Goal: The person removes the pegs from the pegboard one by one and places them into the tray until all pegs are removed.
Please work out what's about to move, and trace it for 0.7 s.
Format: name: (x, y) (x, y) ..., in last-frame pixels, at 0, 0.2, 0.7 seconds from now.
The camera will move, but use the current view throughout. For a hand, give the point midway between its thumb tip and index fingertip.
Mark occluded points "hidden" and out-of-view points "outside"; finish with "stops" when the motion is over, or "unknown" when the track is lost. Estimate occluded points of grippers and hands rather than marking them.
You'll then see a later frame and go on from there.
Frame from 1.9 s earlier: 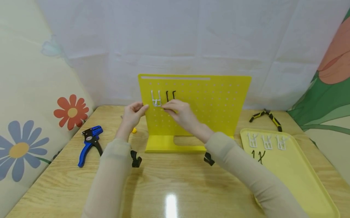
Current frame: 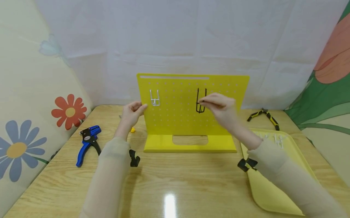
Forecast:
black wire peg hook: (201, 102) (211, 103) hidden
right hand: (189, 103) (201, 102) unknown

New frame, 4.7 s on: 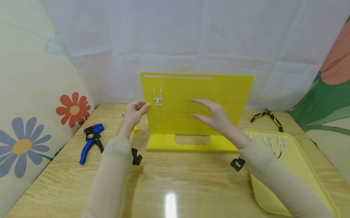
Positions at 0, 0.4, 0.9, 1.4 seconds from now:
right hand: (180, 108) (160, 105) (146, 103) unknown

